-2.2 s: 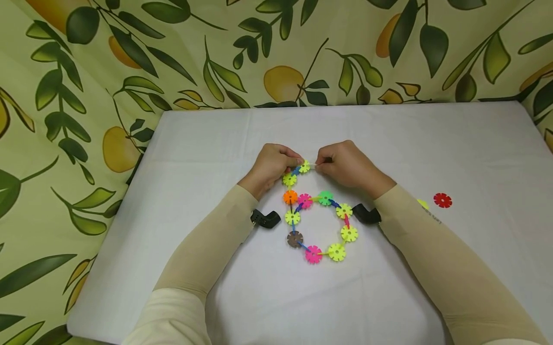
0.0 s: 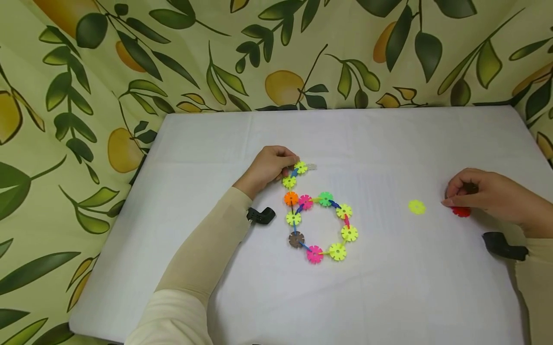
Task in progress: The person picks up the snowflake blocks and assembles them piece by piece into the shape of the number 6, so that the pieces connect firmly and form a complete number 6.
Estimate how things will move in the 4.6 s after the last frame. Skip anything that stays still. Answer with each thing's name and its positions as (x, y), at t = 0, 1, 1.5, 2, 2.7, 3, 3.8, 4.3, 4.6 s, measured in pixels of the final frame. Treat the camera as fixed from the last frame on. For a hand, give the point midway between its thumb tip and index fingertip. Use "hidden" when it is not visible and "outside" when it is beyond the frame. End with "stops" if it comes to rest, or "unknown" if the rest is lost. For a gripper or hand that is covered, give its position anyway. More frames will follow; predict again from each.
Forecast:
red snowflake block: (461, 210) (462, 207) (471, 204) (439, 173) (338, 169) (324, 166) (321, 168) stops
left hand: (301, 160) (301, 160) (301, 160) (303, 160) (312, 162) stops
right hand: (452, 199) (471, 209) (473, 205) (447, 178) (349, 171) (333, 167) (329, 168) stops

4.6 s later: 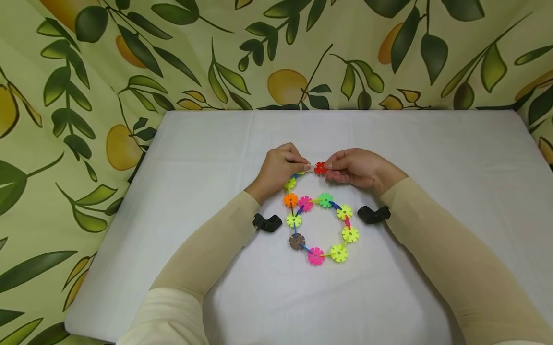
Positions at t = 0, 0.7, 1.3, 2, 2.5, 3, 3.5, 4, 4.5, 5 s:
neon yellow snowflake block: (419, 210) (419, 210) (419, 210) (417, 206) (409, 201) (367, 174) (336, 164) (331, 165) stops
right hand: (329, 166) (350, 157) (423, 200) (424, 207) (413, 201) (375, 178) (344, 167) (338, 167) stops

